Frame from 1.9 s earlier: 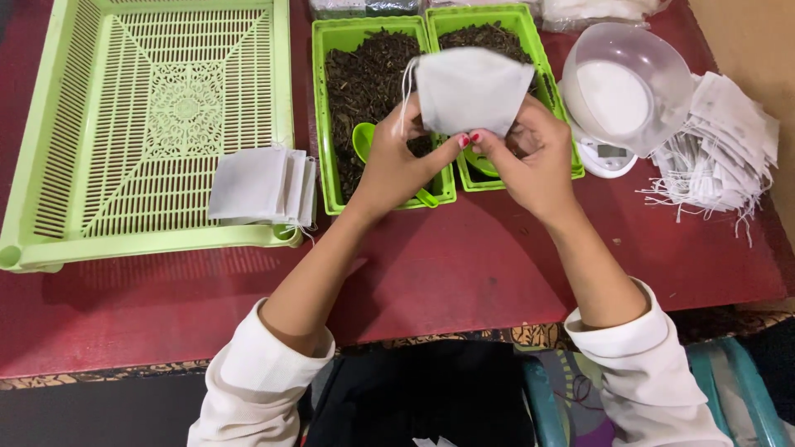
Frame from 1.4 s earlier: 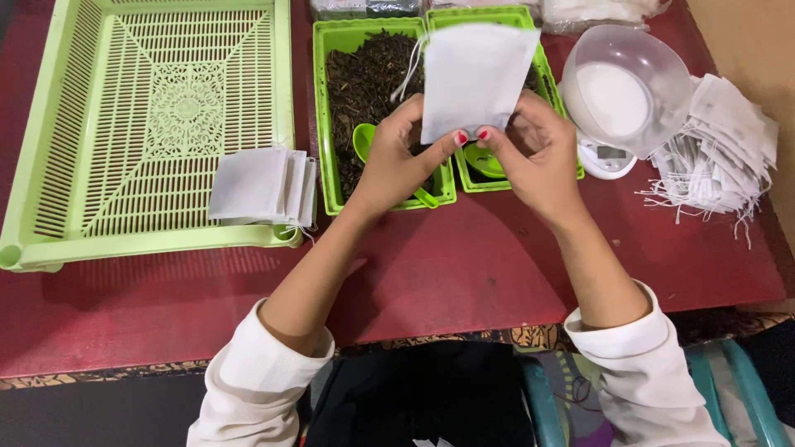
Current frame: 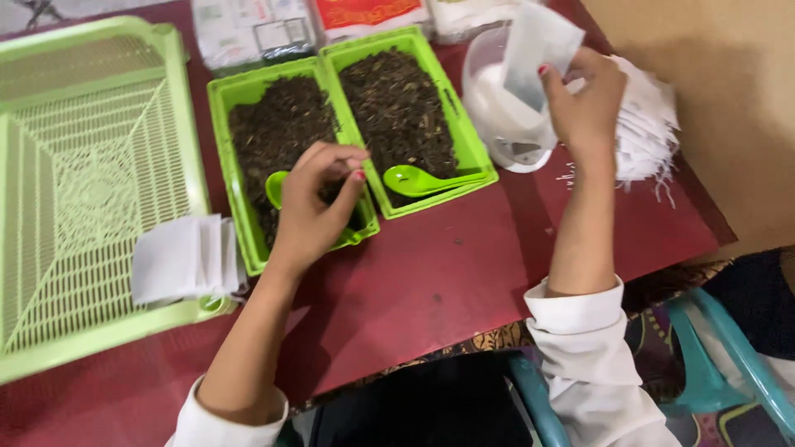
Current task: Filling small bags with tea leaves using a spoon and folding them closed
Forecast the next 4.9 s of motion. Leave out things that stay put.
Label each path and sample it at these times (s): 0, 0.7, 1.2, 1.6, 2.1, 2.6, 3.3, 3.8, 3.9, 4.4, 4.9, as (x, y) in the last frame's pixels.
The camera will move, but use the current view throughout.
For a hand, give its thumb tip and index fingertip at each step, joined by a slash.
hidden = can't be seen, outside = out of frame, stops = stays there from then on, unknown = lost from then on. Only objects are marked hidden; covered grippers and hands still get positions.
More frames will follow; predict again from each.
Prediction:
white filled tea bag: (539, 53) (531, 67) (533, 74) (533, 74) (533, 74) (533, 74) (529, 72) (486, 45) (440, 82) (277, 162) (123, 255)
left hand: (363, 166)/(369, 158) (358, 172)/(368, 165) (360, 171)/(370, 168) (357, 168)/(365, 165) (348, 168)/(358, 165) (351, 168)/(360, 166) (354, 172)/(364, 167) (364, 179)/(354, 145) (373, 184)/(341, 132) (270, 171)/(267, 178) (118, 272)/(100, 273)
right hand: (545, 69)/(545, 64) (542, 77)/(555, 78) (573, 60)/(584, 42) (741, 74)/(744, 51) (718, 86)/(708, 71) (586, 55)/(571, 42) (567, 56)/(562, 52) (536, 68)/(513, 38) (507, 116)/(475, 75) (332, 165)/(335, 130) (145, 235)/(118, 230)

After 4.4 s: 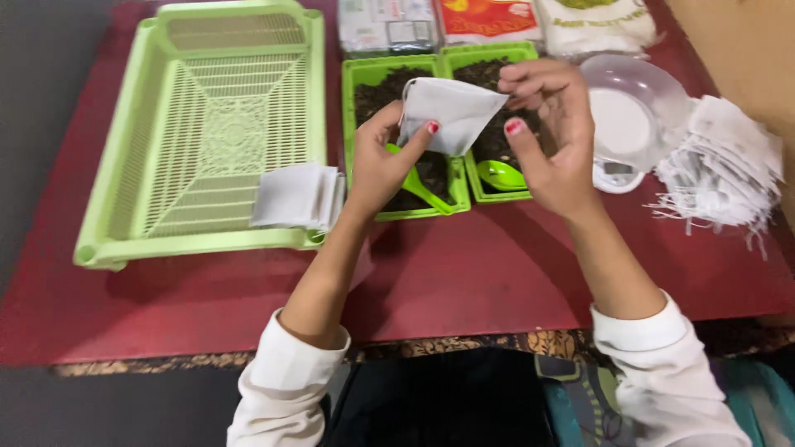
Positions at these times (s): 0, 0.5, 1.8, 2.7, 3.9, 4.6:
white filled tea bag: (450, 114) (298, 161) (309, 178) hidden hidden hidden
left hand: (431, 124)/(424, 130) (292, 172)/(283, 168) (306, 185)/(304, 156) (301, 180)/(309, 166) (325, 198)/(319, 137) (310, 192)/(338, 134)
right hand: (515, 117)/(524, 92) (326, 147)/(310, 137) (309, 181)/(323, 181) (329, 144)/(309, 139) (382, 131)/(370, 144) (378, 137)/(369, 145)

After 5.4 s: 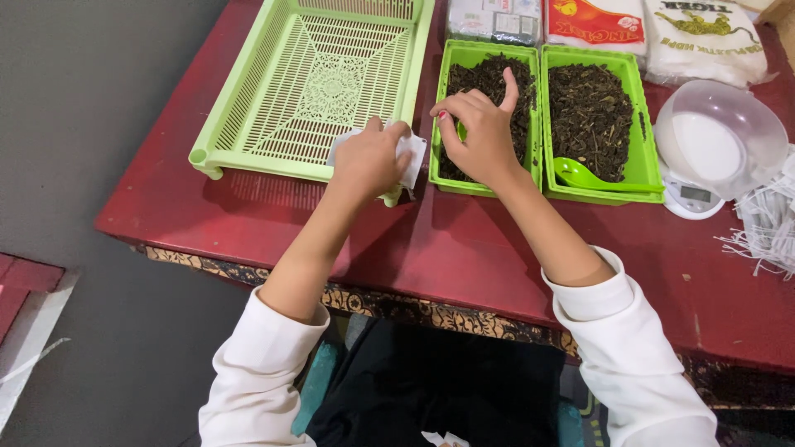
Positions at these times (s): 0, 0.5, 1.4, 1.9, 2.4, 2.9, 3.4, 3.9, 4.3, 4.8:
stack of white filled tea bags: (400, 154) (403, 153) (402, 149) (390, 146) (372, 121) (366, 129) (352, 135) (372, 139) (374, 123) (363, 128)
left hand: (409, 149)/(404, 133) (397, 143)/(387, 144) (427, 169)/(392, 112) (412, 167)/(402, 108) (363, 122)/(368, 78) (353, 133)/(366, 90) (338, 142)/(345, 74) (346, 159)/(344, 149) (352, 126)/(354, 116) (336, 115)/(342, 110)
right hand: (439, 113)/(431, 119) (441, 113)/(433, 119) (477, 91)/(460, 98) (463, 107)/(450, 112) (454, 113)/(444, 120) (388, 145)/(375, 82) (370, 137)/(356, 101) (391, 133)/(377, 108) (390, 116)/(373, 80) (391, 144)/(378, 127)

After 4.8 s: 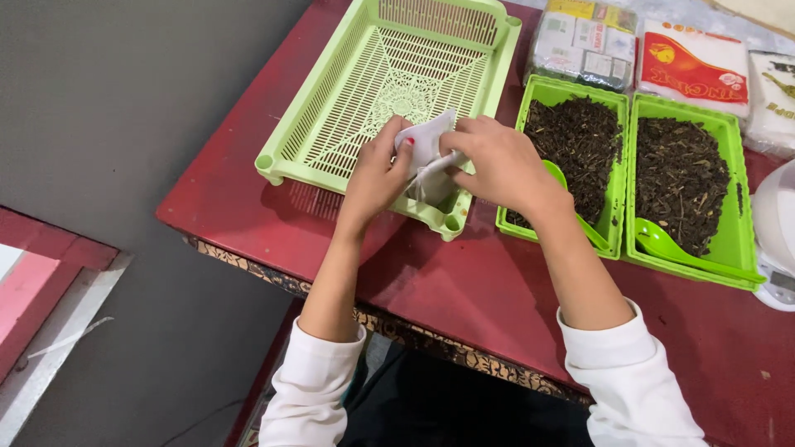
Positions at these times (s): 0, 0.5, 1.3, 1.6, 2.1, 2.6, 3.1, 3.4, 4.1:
left hand: (408, 143)/(414, 138) (380, 139)/(388, 126) (431, 179)/(442, 138) (414, 165)/(429, 131) (403, 171)/(433, 116) (419, 176)/(434, 147) (408, 164)/(426, 144) (410, 167)/(430, 156) (414, 174)/(421, 152)
right hand: (459, 180)/(449, 161) (452, 151)/(451, 141) (457, 133)/(445, 130) (464, 131)/(447, 128) (465, 141)/(451, 132) (462, 140)/(456, 136) (465, 138)/(458, 133) (459, 147)/(453, 144) (468, 147)/(460, 145)

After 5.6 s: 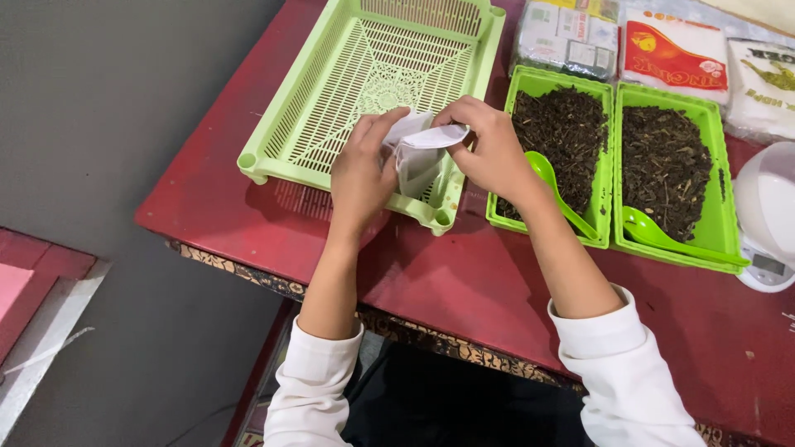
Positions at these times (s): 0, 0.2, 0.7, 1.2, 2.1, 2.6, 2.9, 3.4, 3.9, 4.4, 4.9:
stack of white filled tea bags: (420, 149) (421, 150) (420, 153) (423, 151) (421, 156) (424, 152) (423, 153) (430, 155) (430, 166) (423, 167) (421, 168)
left hand: (391, 158)/(410, 111) (388, 168)/(419, 128) (411, 186)/(423, 143) (398, 176)/(411, 152) (393, 157)/(412, 124) (407, 163)/(422, 147) (426, 189)/(419, 153) (420, 170)/(427, 113) (446, 141)/(422, 121) (427, 125)/(397, 141) (417, 157)/(418, 145)
right hand: (447, 134)/(432, 126) (446, 138)/(433, 130) (453, 144)/(440, 139) (459, 135)/(450, 131) (454, 163)/(437, 163) (447, 164)/(441, 144) (455, 167)/(442, 108) (471, 154)/(455, 96) (458, 167)/(435, 134) (460, 175)/(431, 140) (446, 145)/(438, 138)

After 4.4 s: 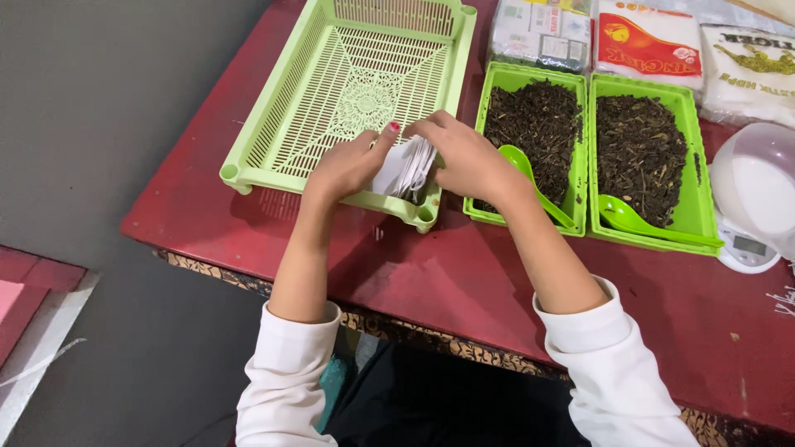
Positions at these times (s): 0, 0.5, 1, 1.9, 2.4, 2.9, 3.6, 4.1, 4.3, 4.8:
stack of white filled tea bags: (404, 166) (402, 167) (403, 164) (410, 170) (422, 173) stops
left hand: (401, 124)/(378, 142) (397, 157)/(399, 146) (387, 163)/(387, 127) (394, 190)/(396, 143) (412, 171)/(409, 139) (615, 197)/(653, 167) (623, 184)/(642, 180) (597, 167)/(606, 166) (597, 161)/(604, 164) (586, 146)/(592, 150)
right hand: (440, 173)/(410, 139) (424, 143)/(416, 137) (439, 147)/(408, 137) (451, 165)/(436, 168) (506, 143)/(464, 129) outside outside outside outside outside

